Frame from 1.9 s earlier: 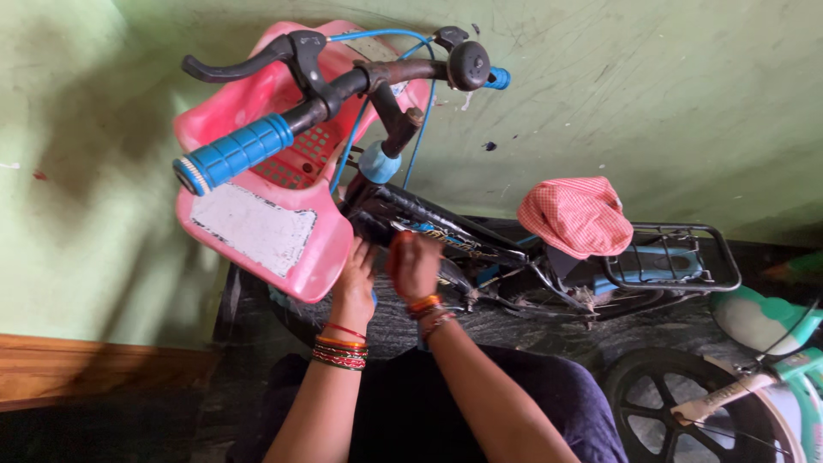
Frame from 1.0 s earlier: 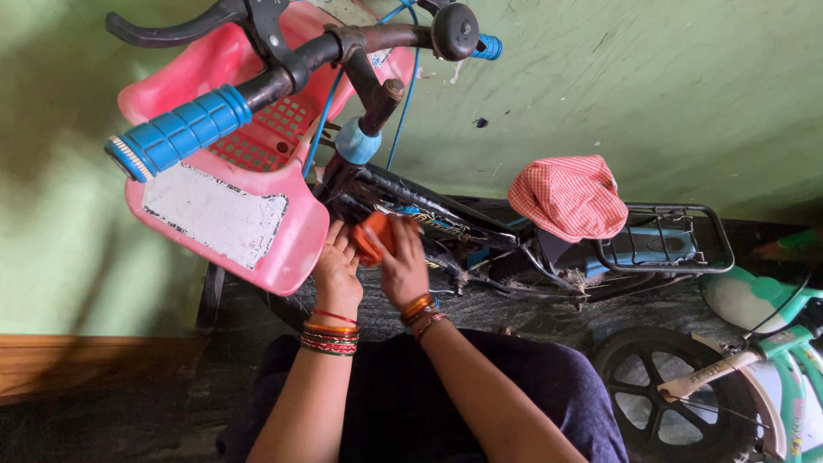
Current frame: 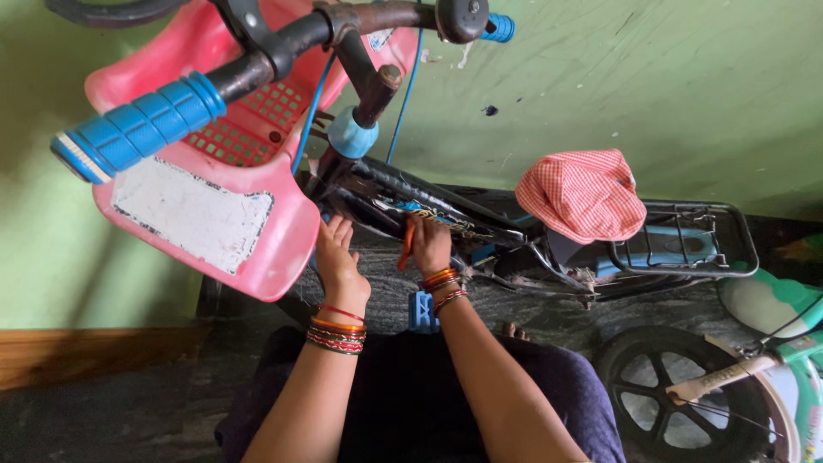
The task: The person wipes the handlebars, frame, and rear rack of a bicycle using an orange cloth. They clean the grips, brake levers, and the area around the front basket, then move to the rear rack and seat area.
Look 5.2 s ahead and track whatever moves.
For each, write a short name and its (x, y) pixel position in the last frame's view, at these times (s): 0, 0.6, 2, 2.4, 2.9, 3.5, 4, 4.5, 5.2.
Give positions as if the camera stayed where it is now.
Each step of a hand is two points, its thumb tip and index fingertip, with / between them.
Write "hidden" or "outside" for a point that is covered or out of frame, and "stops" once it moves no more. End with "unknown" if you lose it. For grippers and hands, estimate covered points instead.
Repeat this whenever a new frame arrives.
orange cloth: (409, 239) (359, 205) (364, 210) (349, 227) (348, 211) (388, 255) (416, 276) (419, 275) (445, 250)
left hand: (317, 220)/(343, 211) (324, 224)/(337, 220) (297, 230)/(304, 211) (299, 228)/(328, 213) (312, 230)/(313, 219) (346, 218)/(349, 214) (372, 223)/(354, 213) (410, 253)/(407, 251) (396, 239)/(374, 249)
right hand: (417, 219)/(408, 216) (333, 235)/(361, 203) (329, 249)/(316, 225) (362, 209)/(353, 188) (342, 241)/(339, 216) (402, 251)/(402, 219) (438, 273)/(457, 250) (423, 268)/(421, 262) (441, 257)/(446, 250)

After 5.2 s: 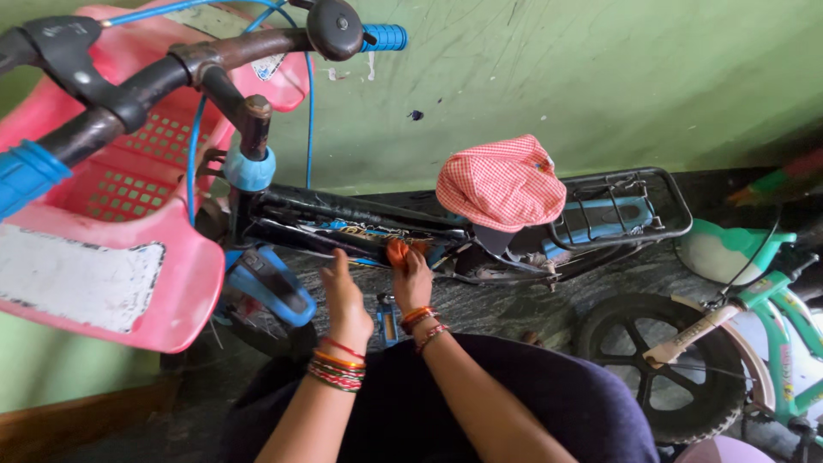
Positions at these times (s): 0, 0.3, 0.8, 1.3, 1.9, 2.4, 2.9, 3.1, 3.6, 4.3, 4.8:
orange cloth: (400, 252) (341, 245) (431, 253) (430, 250) (435, 268) (422, 247) (414, 247) (416, 248) (381, 288) (390, 287) (401, 351)
left hand: (340, 251)/(326, 265) (325, 245)/(320, 238) (333, 239)/(312, 238) (337, 234)/(324, 238) (345, 238)/(321, 232) (349, 244)/(306, 241) (346, 241)/(313, 240) (353, 241)/(306, 235) (384, 327)/(373, 312) (373, 320)/(387, 323) (364, 321)/(380, 321)
right hand: (398, 260)/(401, 251) (341, 262)/(347, 242) (448, 245)/(448, 242) (433, 239)/(436, 239) (424, 268)/(433, 267) (411, 263)/(410, 242) (412, 278)/(407, 252) (411, 279)/(413, 254) (391, 308)/(382, 288) (397, 297)/(392, 286) (383, 319)/(384, 314)

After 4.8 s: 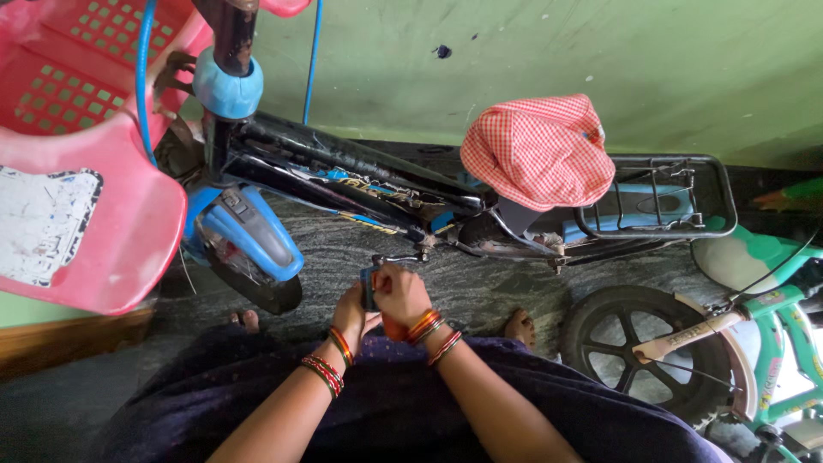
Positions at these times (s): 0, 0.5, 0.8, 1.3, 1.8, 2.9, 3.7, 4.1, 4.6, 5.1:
orange cloth: (393, 324) (420, 255) (402, 257) (383, 272) (368, 272) (440, 242) (431, 241) (454, 253) (430, 251) (448, 248)
blue bicycle pedal: (369, 288) (382, 287) (385, 287) (367, 282) hidden (385, 288) (395, 298) stops
left hand: (358, 285)/(374, 287) (384, 284)/(375, 270) (384, 284)/(376, 274) (331, 257)/(374, 270) (332, 257)/(373, 263) (375, 272)/(373, 266) (392, 279)/(385, 219) (393, 277)/(388, 217) (388, 266)/(385, 215) (394, 271)/(391, 214)
right hand: (378, 289)/(380, 283) (427, 262)/(433, 253) (408, 255)/(406, 242) (383, 266)/(389, 255) (366, 277)/(367, 269) (434, 251)/(434, 243) (425, 255)/(426, 237) (466, 260)/(465, 250) (429, 252)/(430, 246) (465, 228)/(465, 227)

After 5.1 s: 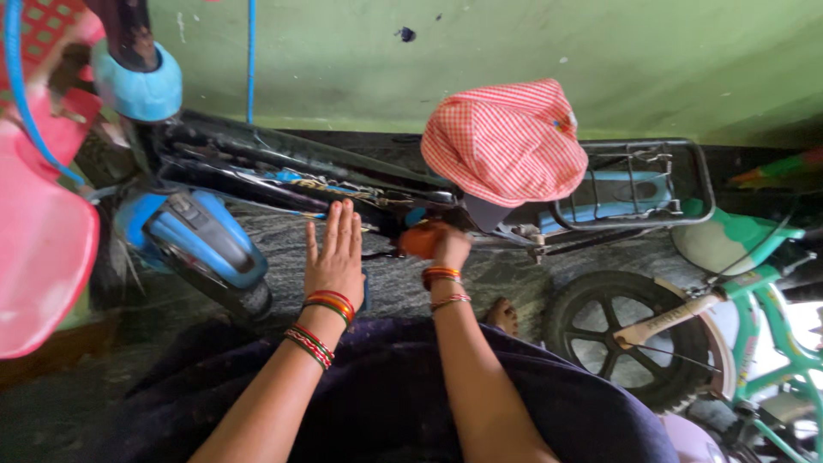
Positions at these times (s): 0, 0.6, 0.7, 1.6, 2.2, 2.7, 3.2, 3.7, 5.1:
orange cloth: (420, 239) (421, 232) (421, 226) (416, 243) (430, 220) (487, 218) (505, 257) (497, 209) (570, 188)
red checkered cap: (504, 143) (504, 143) (504, 143) (504, 143) (504, 143) (504, 143) (504, 143) (490, 167) (501, 188)
left hand: (362, 267)/(354, 209) (368, 273)/(356, 211) (362, 261)/(358, 206) (373, 273)/(360, 209) (405, 278)/(383, 220) (432, 280)/(422, 242) (459, 213)/(453, 220) (423, 221)/(435, 204) (480, 250)/(470, 239)
right hand: (437, 218)/(437, 217) (404, 232)/(437, 214) (414, 220)/(438, 209) (394, 247)/(419, 233) (437, 213)/(437, 202) (502, 227)/(497, 201) (571, 277)/(563, 216) (473, 242)/(485, 197) (574, 205)/(579, 179)

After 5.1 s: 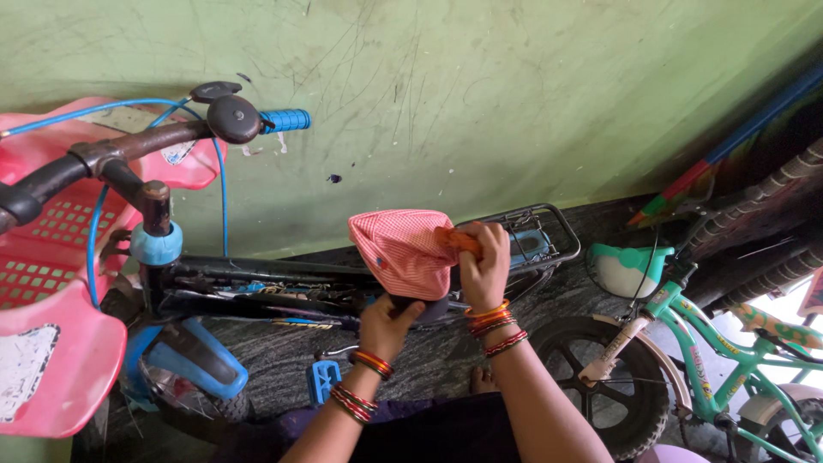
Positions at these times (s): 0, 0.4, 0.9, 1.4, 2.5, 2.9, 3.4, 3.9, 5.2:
orange cloth: (460, 240) (473, 302) (449, 300) (430, 298) hidden hidden (452, 286) (475, 276) (465, 253)
red checkered cap: (405, 251) (399, 250) (391, 248) (401, 241) (404, 240) (412, 241) (407, 246) (402, 235) (394, 231)
left hand: (423, 304)/(415, 299) (407, 292)/(396, 309) (400, 289)/(384, 291) (395, 290)/(388, 282) (405, 299)/(394, 273) (367, 215)/(347, 201) (354, 235)/(361, 230) (384, 278)/(378, 278) (437, 310)/(432, 294)
right hand: (468, 251)/(463, 233) (453, 257)/(468, 261) (438, 263)/(447, 261) (423, 263)/(431, 255) (428, 256)/(436, 243) (422, 269)/(428, 261) (440, 251)/(448, 236) (474, 245)/(470, 235) (464, 277)/(460, 252)

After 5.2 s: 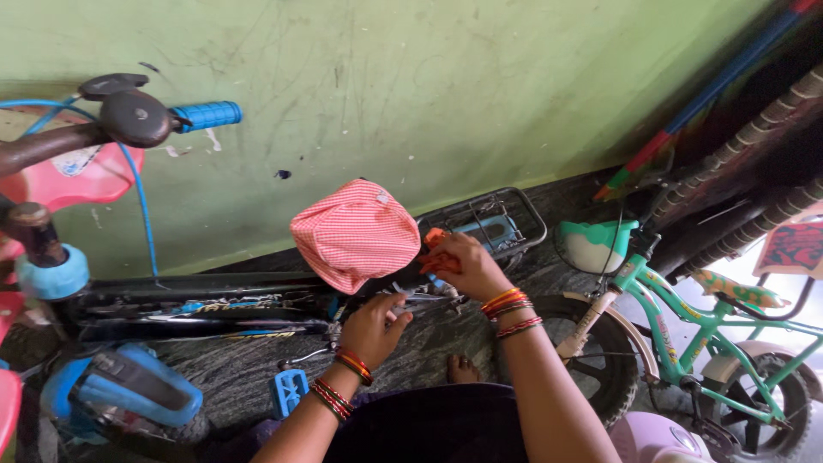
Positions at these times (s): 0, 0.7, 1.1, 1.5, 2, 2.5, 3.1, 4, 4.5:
orange cloth: (437, 252) (452, 230) (432, 233) (436, 230) (448, 220) (437, 208) (437, 198) (482, 209) (448, 232)
left hand: (411, 316)/(405, 298) (401, 312)/(398, 270) (399, 312)/(400, 273) (399, 315)/(397, 269) (403, 312)/(397, 268) (404, 320)/(397, 269) (434, 320)/(431, 274) (426, 321)/(429, 267) (423, 320)/(432, 266)
right hand: (439, 277)/(433, 251) (448, 236)/(450, 220) (406, 266)/(404, 244) (441, 246)/(428, 224) (451, 235)/(431, 213) (431, 231)/(414, 217) (431, 219)/(419, 213) (486, 219)/(466, 207) (446, 242)/(437, 237)

